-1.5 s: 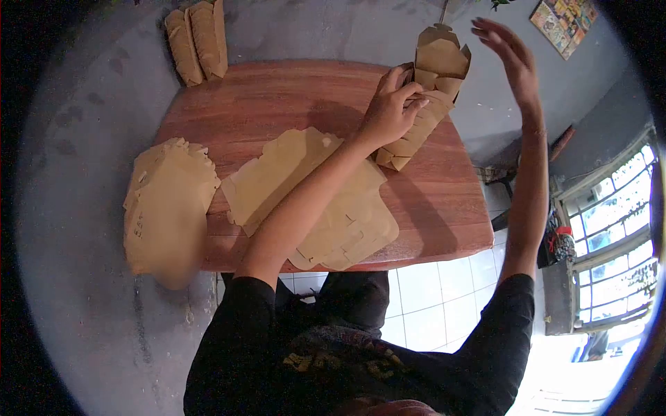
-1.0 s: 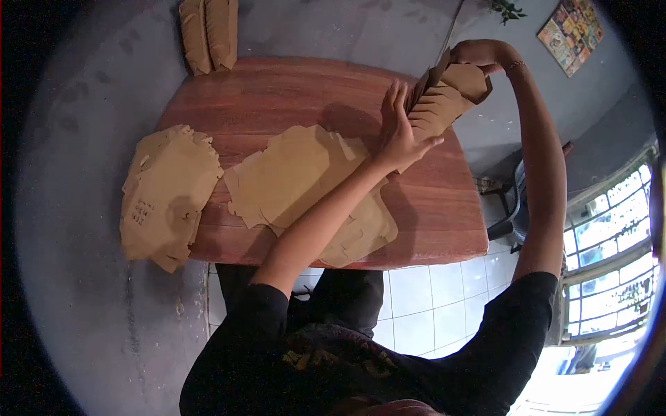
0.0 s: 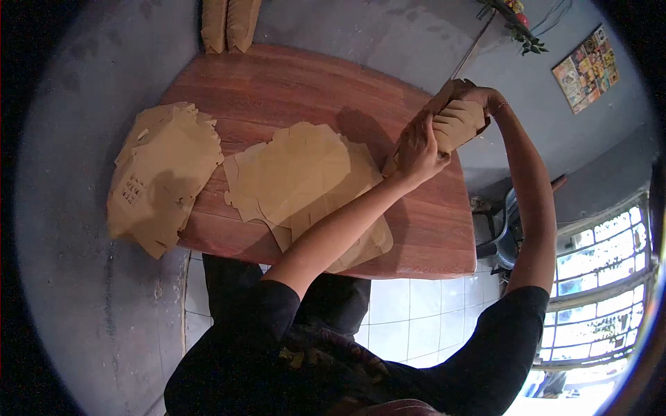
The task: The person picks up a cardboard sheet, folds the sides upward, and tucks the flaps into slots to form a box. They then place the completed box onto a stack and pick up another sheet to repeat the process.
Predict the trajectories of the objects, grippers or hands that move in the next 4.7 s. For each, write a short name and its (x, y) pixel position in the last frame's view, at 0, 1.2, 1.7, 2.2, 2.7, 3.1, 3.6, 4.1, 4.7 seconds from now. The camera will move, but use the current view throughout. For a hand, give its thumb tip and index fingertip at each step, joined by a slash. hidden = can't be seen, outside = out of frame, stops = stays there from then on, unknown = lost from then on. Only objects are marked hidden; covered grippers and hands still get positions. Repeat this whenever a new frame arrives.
stack of nested cardboard boxes: (439, 127) (444, 141) (432, 133) (436, 138) (437, 132) stops
die-cut cardboard box sheet: (304, 182) (304, 182) (304, 182) (304, 182) (304, 182) (304, 182) (304, 182) (298, 172) (294, 146)
left hand: (447, 154)/(430, 111) (440, 102)/(420, 95) (432, 91)/(447, 111) (436, 90)/(444, 108) (431, 89)/(420, 97) (360, 101)/(340, 92) (289, 146)/(276, 130) (277, 156)/(266, 144) (258, 113)/(260, 118)
right hand: (457, 110)/(449, 107) (494, 140)/(475, 132) (466, 123)/(436, 114) (476, 130)/(447, 114) (481, 134)/(452, 124) (495, 168)/(488, 155) (334, 168)/(336, 146) (318, 175)/(330, 147) (335, 160)/(340, 139)

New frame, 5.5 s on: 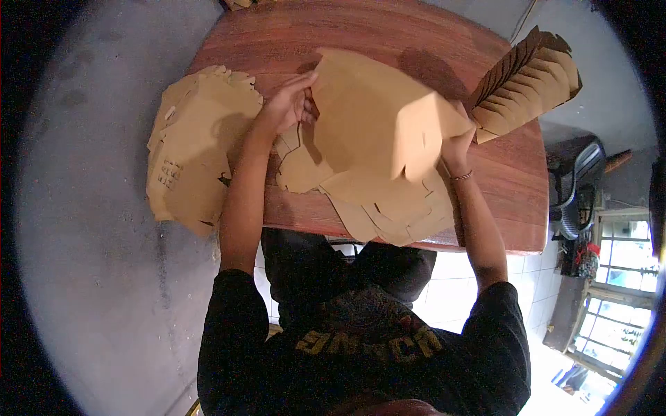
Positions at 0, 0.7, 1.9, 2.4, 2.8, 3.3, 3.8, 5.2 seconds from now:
die-cut cardboard box sheet: (380, 116) (426, 52) (404, 83) (382, 70) (391, 61) (370, 47) (382, 55) (360, 70)
left hand: (307, 73)/(320, 76) (323, 106)/(316, 100) (306, 100)/(302, 69) (319, 77)/(325, 72) (359, 106)/(357, 106) (331, 84)/(333, 86) (311, 74)/(318, 70) (290, 64)/(290, 55)
right hand: (434, 112)/(432, 104) (462, 104)/(463, 93) (457, 113)/(462, 91) (429, 101)/(423, 101) (427, 99)/(425, 103) (431, 97)/(425, 93) (427, 104)/(429, 104) (454, 108)/(459, 78)

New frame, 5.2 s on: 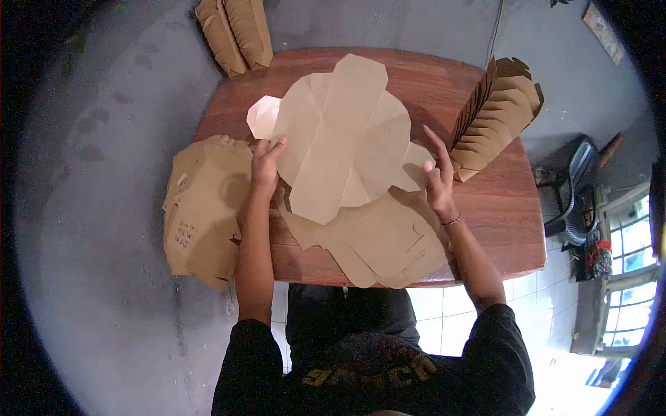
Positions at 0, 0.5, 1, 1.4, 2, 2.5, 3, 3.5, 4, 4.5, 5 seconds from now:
die-cut cardboard box sheet: (341, 138) (344, 170) (347, 148) (363, 131) (364, 139) (361, 151) (356, 161) (351, 169) (353, 168) (350, 167) (343, 169)
left hand: (284, 136)/(283, 126) (295, 150)/(298, 138) (282, 140)/(280, 125) (324, 173)/(328, 152) (337, 164)/(331, 153) (347, 165)/(332, 135) (349, 179)/(348, 171) (357, 188)/(357, 179) (358, 187)/(356, 182) (357, 182)/(358, 173) (360, 200)/(362, 183)
right hand: (425, 158)/(429, 127) (408, 162)/(411, 135) (405, 158)/(401, 151) (411, 154)/(406, 142) (405, 164)/(409, 141) (398, 170)/(399, 161) (387, 185)/(388, 169) (373, 203)/(372, 193) (372, 200)/(379, 193) (374, 193)/(376, 179) (382, 194)/(386, 162)

